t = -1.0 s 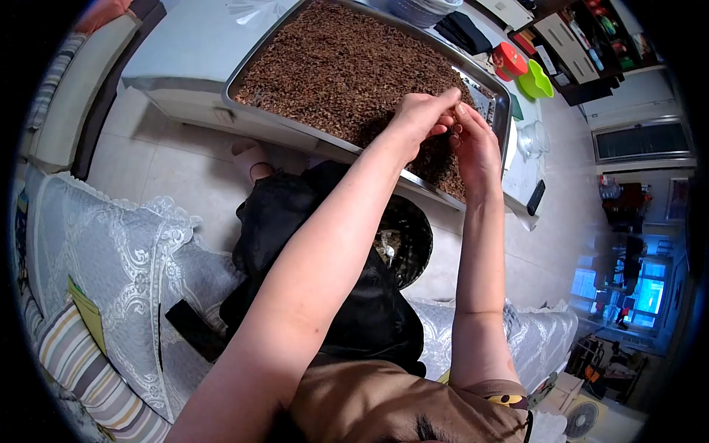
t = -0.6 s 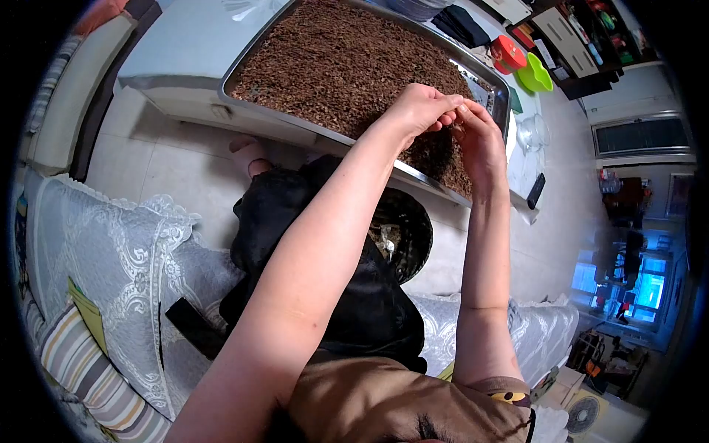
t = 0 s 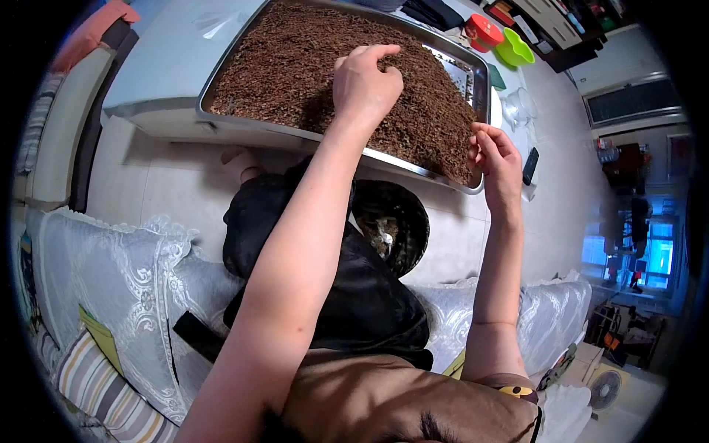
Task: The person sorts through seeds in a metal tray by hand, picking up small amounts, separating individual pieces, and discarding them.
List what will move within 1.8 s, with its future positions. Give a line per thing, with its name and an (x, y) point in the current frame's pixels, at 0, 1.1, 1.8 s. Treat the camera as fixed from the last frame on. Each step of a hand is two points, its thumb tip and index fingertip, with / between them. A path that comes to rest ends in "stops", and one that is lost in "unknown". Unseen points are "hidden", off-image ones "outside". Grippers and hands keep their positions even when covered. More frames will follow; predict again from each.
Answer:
left hand: (394, 70)/(395, 52) (406, 89)/(408, 91) (416, 100)/(415, 92)
right hand: (480, 132)/(473, 124) (443, 226)/(446, 222) (452, 125)/(454, 127)

